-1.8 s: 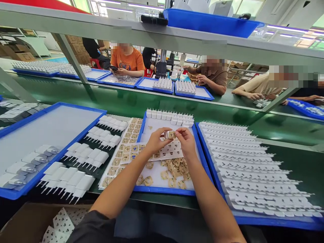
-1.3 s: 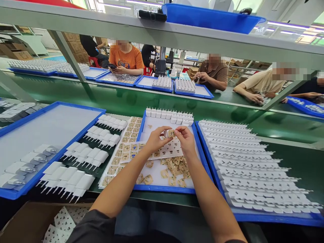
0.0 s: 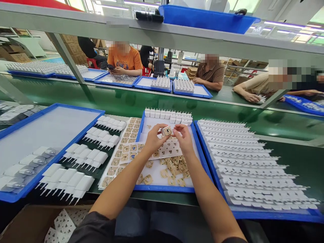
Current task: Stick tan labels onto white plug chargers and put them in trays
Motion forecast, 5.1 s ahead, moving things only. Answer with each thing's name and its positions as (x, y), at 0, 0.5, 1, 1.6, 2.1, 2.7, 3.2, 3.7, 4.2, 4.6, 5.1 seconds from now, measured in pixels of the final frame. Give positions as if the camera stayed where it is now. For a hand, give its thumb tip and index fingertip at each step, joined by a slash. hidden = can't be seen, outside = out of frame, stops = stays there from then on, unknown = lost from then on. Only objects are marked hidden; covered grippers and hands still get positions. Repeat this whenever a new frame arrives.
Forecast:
white plug charger: (166, 131) (167, 133) (171, 136) (170, 137) (170, 136) (166, 132) (153, 123) (119, 129) (84, 137) (53, 143) (53, 143)
tan label: (167, 131) (168, 133) (172, 136) (171, 137) (171, 136) (184, 127) hidden hidden hidden hidden hidden
white sheet of tan labels: (151, 151) (151, 151) (151, 151) (151, 151) (151, 151) (151, 151) (164, 149) (153, 151) (149, 151) (150, 152) (163, 151)
left hand: (170, 136)/(168, 127) (171, 137)/(169, 129) (173, 139)/(172, 132) (173, 139)/(172, 132) (173, 139)/(172, 132) (171, 135)/(167, 129) (158, 125)/(154, 117) (67, 130)/(51, 125) (64, 135)/(45, 134) (124, 126)/(124, 123) (156, 142)/(159, 135)
right hand: (174, 131)/(175, 127) (172, 132)/(171, 129) (175, 132)/(175, 133) (174, 133)/(174, 132) (175, 134)/(174, 132) (185, 126)/(183, 126) (180, 132)/(177, 129) (173, 134)/(171, 133) (164, 140)/(161, 137) (164, 140)/(160, 139) (161, 141)/(157, 139)

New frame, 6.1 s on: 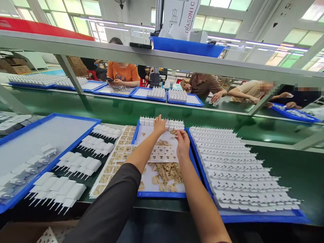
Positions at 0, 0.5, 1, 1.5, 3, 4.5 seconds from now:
white plug charger: hidden (161, 129) (157, 137) (157, 141) (155, 142) (158, 143)
tan label: (173, 132) (165, 137) (161, 142) (160, 141) (157, 142) (159, 144)
left hand: (168, 129)/(168, 121) (159, 126)/(157, 126) (158, 143)/(156, 134) (159, 146)/(158, 137) (159, 146)/(157, 138) (159, 146)/(158, 141)
right hand: (178, 131)/(178, 131) (168, 136)/(168, 135) (163, 139)/(164, 138) (163, 137)/(164, 137) (161, 138)/(164, 135) (161, 141)/(160, 140)

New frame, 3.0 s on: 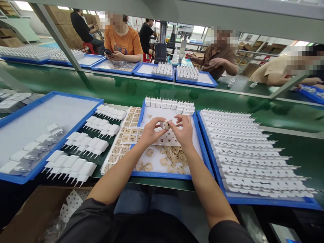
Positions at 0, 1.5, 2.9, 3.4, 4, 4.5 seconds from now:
white plug charger: (165, 126) (167, 127) (117, 105) hidden hidden hidden
left hand: (168, 130)/(166, 122) (168, 131)/(168, 125) (120, 106)/(111, 98) (69, 105)/(62, 110) (148, 130)/(150, 123) (151, 135)/(152, 132)
right hand: (172, 122)/(174, 119) (171, 125)/(170, 123) (174, 122)/(173, 123) (170, 124)/(169, 125) (164, 132)/(160, 128) (159, 133)/(155, 128)

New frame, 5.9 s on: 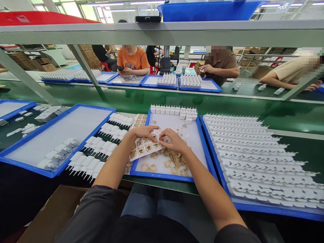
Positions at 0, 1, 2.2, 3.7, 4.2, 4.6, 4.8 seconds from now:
tan label: hidden (170, 131) (176, 127) (170, 128) (169, 129) (170, 128) (169, 126)
left hand: (156, 142)/(162, 134) (165, 130)/(166, 121) (169, 126)/(169, 122) (170, 134)/(172, 125) (170, 134)/(172, 125) (170, 133)/(171, 124) (171, 131)/(170, 123)
right hand: (160, 141)/(160, 140) (172, 127)/(172, 127) (178, 125)/(179, 125) (174, 126)/(174, 126) (172, 126)/(173, 126) (175, 125)/(177, 122) (170, 128)/(173, 123)

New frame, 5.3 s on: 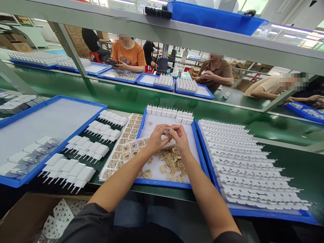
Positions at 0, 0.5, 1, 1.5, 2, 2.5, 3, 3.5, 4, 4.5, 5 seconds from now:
white plug charger: (168, 133) (168, 134) (170, 133) (162, 128) (110, 111) (82, 123) (53, 137) (53, 137) (53, 137) hidden hidden
white sheet of tan labels: (149, 146) (149, 146) (149, 146) (149, 146) (153, 143) (151, 144) (152, 146) (164, 144) (164, 146) (154, 147) (154, 147)
left hand: (171, 137)/(171, 130) (171, 137)/(173, 130) (172, 138)/(172, 129) (165, 131)/(165, 124) (119, 111)/(112, 103) (70, 115)/(60, 124) (143, 135)/(143, 130) (152, 141)/(151, 141) (151, 142)/(153, 142) (149, 114)/(150, 103) (153, 113)/(150, 109)
right hand: (169, 131)/(172, 129) (173, 131)/(173, 130) (174, 129)/(173, 128) (173, 136)/(173, 137) (167, 139)/(168, 140) (165, 138)/(164, 139) (164, 139)/(161, 133) (159, 139)/(156, 137) (159, 139)/(158, 140) (168, 132)/(168, 132) (170, 132)/(169, 131)

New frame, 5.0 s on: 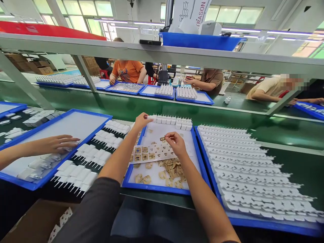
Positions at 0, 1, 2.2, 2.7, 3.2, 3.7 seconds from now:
white plug charger: (149, 118) (161, 140) stops
left hand: (152, 121)/(149, 117) (165, 146)/(164, 136) stops

